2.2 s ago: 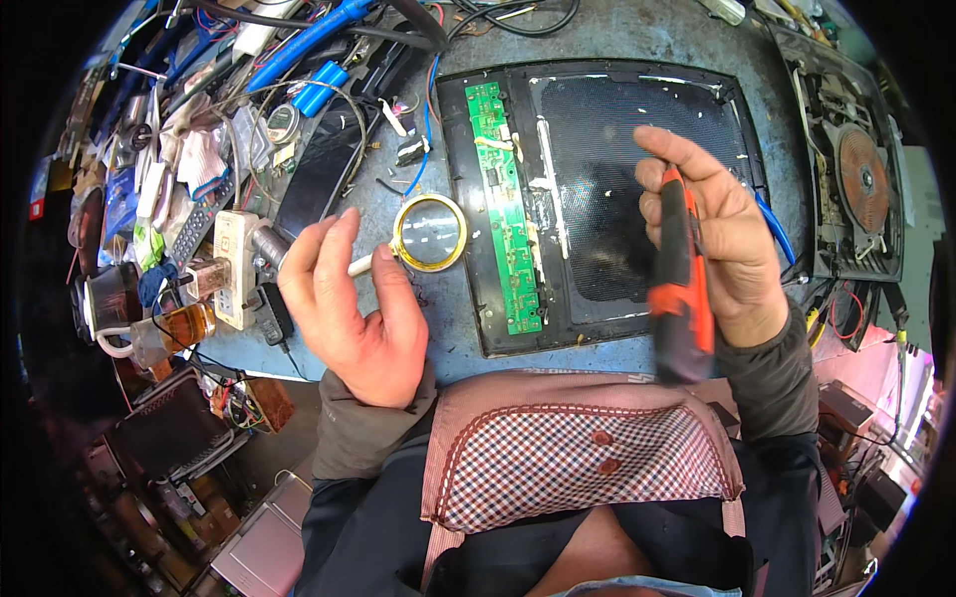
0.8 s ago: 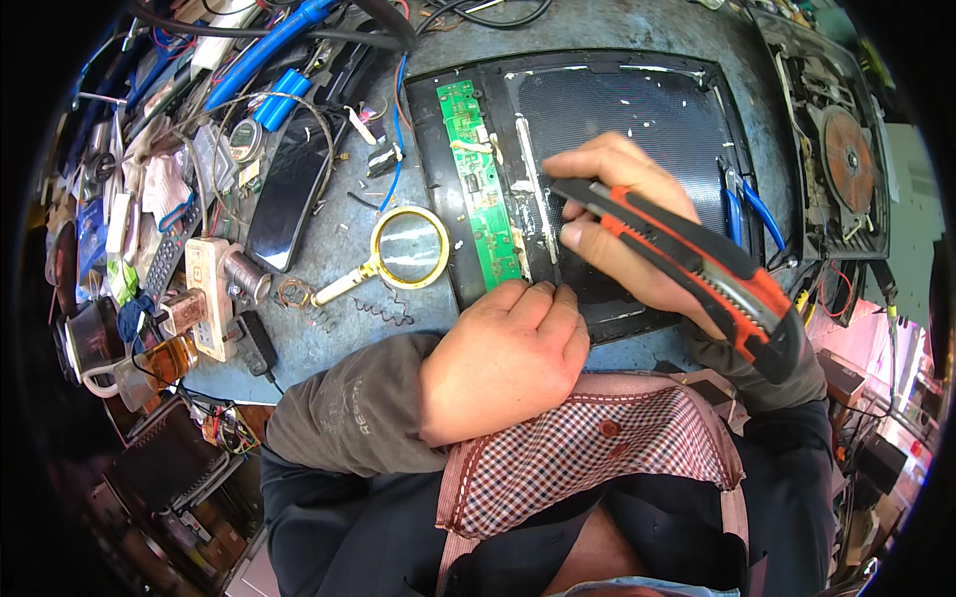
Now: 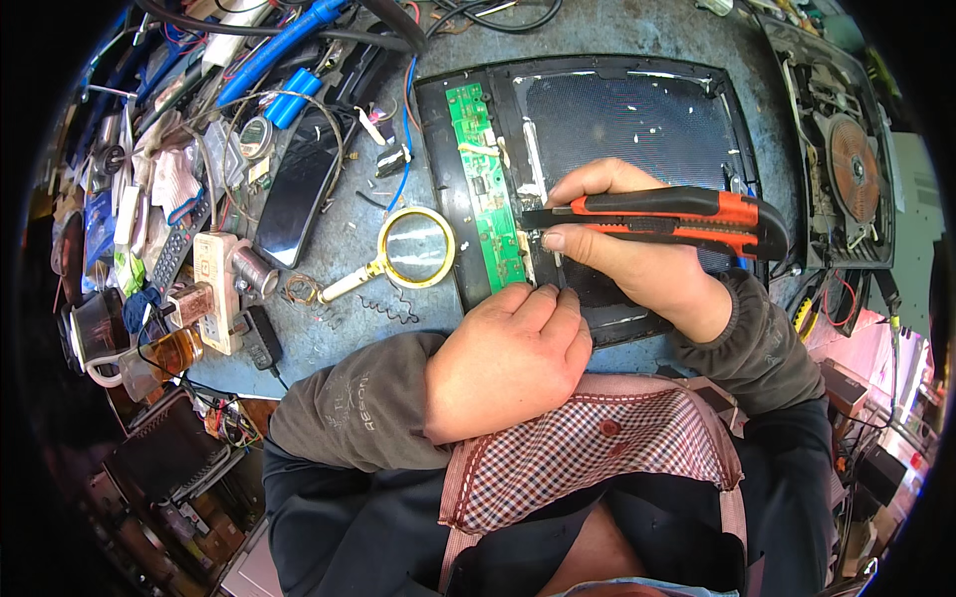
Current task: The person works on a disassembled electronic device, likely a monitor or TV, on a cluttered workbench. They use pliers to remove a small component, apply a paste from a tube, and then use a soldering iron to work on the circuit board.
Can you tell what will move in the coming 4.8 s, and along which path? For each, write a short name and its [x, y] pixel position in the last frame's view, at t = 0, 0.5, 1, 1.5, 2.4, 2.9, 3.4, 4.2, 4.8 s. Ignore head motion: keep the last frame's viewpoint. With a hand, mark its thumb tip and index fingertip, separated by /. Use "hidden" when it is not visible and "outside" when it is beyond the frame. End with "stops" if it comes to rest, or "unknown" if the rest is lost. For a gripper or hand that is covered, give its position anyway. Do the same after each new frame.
orange and black utility knife: [657, 219] [652, 246] [641, 325] [673, 220] [702, 169] [715, 173] [713, 178] [781, 108] [762, 148]
left hand: [552, 356]/[564, 329] [552, 356]/[562, 331] [552, 360]/[555, 338] [563, 351]/[565, 328] [512, 247]/[511, 233] [506, 242]/[493, 232] [507, 246]/[492, 243] [338, 238]/[336, 189] [567, 266]/[540, 210]
right hand: [546, 247]/[551, 205] [564, 263]/[552, 231] [582, 298]/[552, 282] [578, 233]/[572, 201] [610, 171]/[597, 155] [609, 185]/[597, 168] [609, 196]/[599, 180] [730, 155]/[718, 102] [760, 171]/[779, 141]

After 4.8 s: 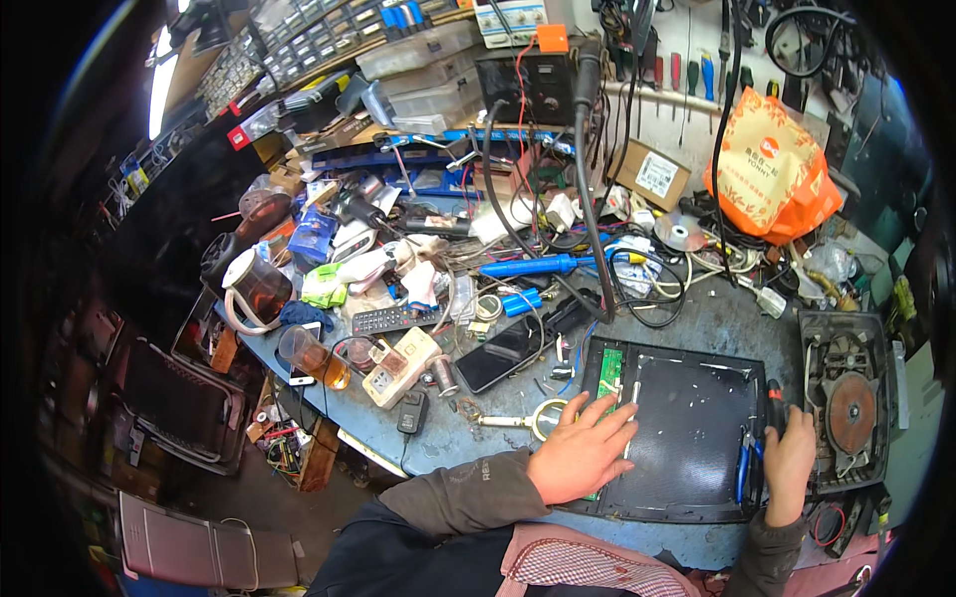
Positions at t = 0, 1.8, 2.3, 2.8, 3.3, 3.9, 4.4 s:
white and red adhesive tube: hidden hidden [676, 476] [667, 484] [670, 471] [689, 455] [662, 436]
small white tube cap: hidden hidden [619, 472] [618, 466] [615, 466] [586, 430] [519, 417]
right hand: [775, 434]/[793, 409] [672, 523]/[685, 486] [657, 482]/[660, 467] [643, 483]/[648, 470] [641, 476]/[646, 458] [647, 460]/[659, 449] [636, 437]/[640, 429]

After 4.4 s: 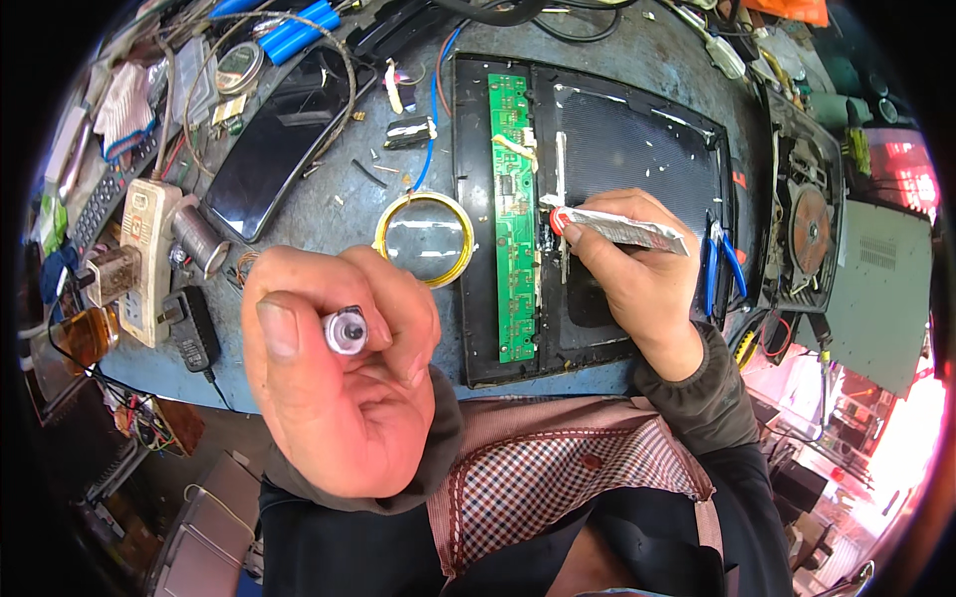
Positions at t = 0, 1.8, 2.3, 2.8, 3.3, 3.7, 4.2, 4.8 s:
white and red adhesive tube: [618, 230] [612, 249] [601, 254] [610, 249] [616, 249] [618, 214] [619, 205] [610, 235]
small white tube cap: [347, 331] [320, 362] [325, 359] [330, 356] [335, 348] stops
left hand: [233, 304]/[351, 320] [214, 331]/[325, 360] unknown
right hand: [570, 229]/[575, 216] [573, 234]/[580, 218] [571, 237]/[574, 217] [575, 233]/[582, 218] [571, 249]/[571, 238] [568, 244]/[573, 232] [572, 237]/[577, 224] [574, 239]/[568, 227]

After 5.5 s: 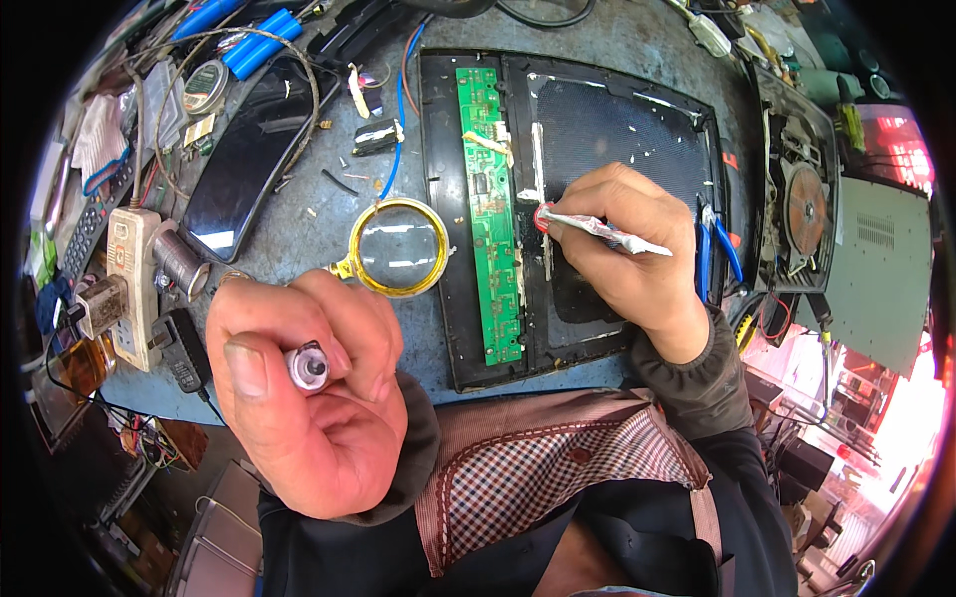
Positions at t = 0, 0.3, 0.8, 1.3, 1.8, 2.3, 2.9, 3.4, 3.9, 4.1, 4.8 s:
white and red adhesive tube: [600, 230] [595, 229] [600, 234] [603, 221] [608, 239] [642, 184] [657, 193] [649, 191] [650, 204] [646, 205] [632, 209]
small white tube cap: [308, 366] [314, 365] [315, 364] [320, 365] [414, 267] [480, 207] [549, 207] [546, 207] [559, 212] [542, 213] [554, 234]
left hand: [203, 356]/[309, 349] [207, 352]/[311, 347] [212, 350]/[316, 345] [217, 340]/[322, 359] [239, 312]/[328, 332] [464, 216]/[468, 188] [537, 207]/[538, 190] [533, 212]/[533, 194] [551, 218]/[552, 198] [529, 201]/[522, 225] [546, 243]/[548, 231]
right hand: [557, 226]/[557, 215] [551, 228]/[549, 214] [556, 239]/[554, 225] [556, 221]/[556, 207] [568, 223]/[571, 209] [622, 180]/[588, 173] [628, 189]/[599, 183] [613, 193]/[590, 184] [614, 201]/[589, 193] [608, 205]/[584, 195] [593, 215]/[571, 213]

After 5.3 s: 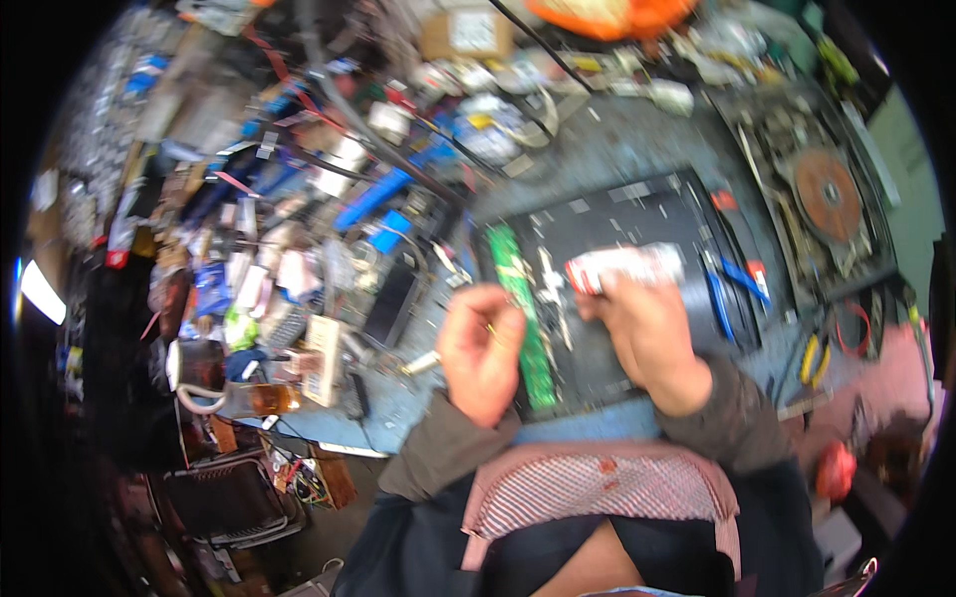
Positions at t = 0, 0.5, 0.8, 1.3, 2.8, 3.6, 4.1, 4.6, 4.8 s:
white and red adhesive tube: [624, 269] [559, 328] [248, 175] hidden hidden hidden hidden hidden hidden
small white tube cap: [544, 287] [539, 256] [205, 137] hidden hidden hidden hidden hidden hidden
bunch of small metal wire clips: hidden hidden hidden hidden [597, 277] [691, 266] [701, 284] [675, 234] [677, 240]
left hand: [530, 319]/[518, 298] [554, 349]/[552, 346] [261, 190]/[270, 194] [238, 88]/[220, 100] [576, 286]/[590, 270] [675, 276]/[695, 266] [677, 296]/[706, 286] [663, 222]/[668, 215] [664, 224]/[665, 225]
right hand: [600, 276]/[584, 267] [577, 331]/[551, 312] [567, 336]/[557, 318] [568, 359]/[547, 340] [612, 283]/[598, 275] [693, 278]/[696, 261] [712, 283]/[710, 280] [759, 247]/[756, 241] [736, 257]/[742, 240]

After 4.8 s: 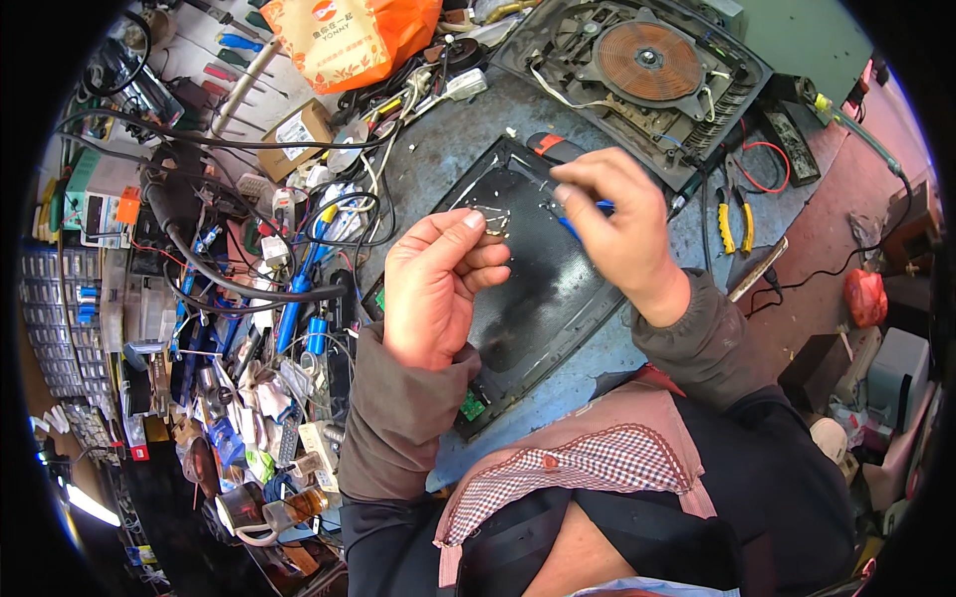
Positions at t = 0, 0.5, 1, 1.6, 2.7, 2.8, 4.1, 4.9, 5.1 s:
bunch of small metal wire clips: [491, 219] [522, 249] [461, 237] [411, 295] hidden hidden hidden hidden hidden
single small metal wire clip: [551, 200] [531, 245] [541, 192] [451, 266] [440, 325] [441, 325] [440, 333] [449, 334] [449, 334]
left hand: [467, 216]/[475, 214] [503, 232]/[506, 225] [434, 237]/[449, 231] [392, 297]/[397, 283] [376, 318]/[372, 311] [377, 319]/[372, 312] [428, 350]/[430, 347] [448, 375]/[450, 340] [447, 373]/[451, 339]
right hand: [565, 193]/[559, 175] [537, 256]/[531, 245] [550, 199]/[544, 177] [474, 269]/[452, 271] [470, 330]/[441, 316] [471, 331]/[443, 317] [461, 324]/[447, 327] [463, 330]/[448, 325] [466, 332]/[449, 327]

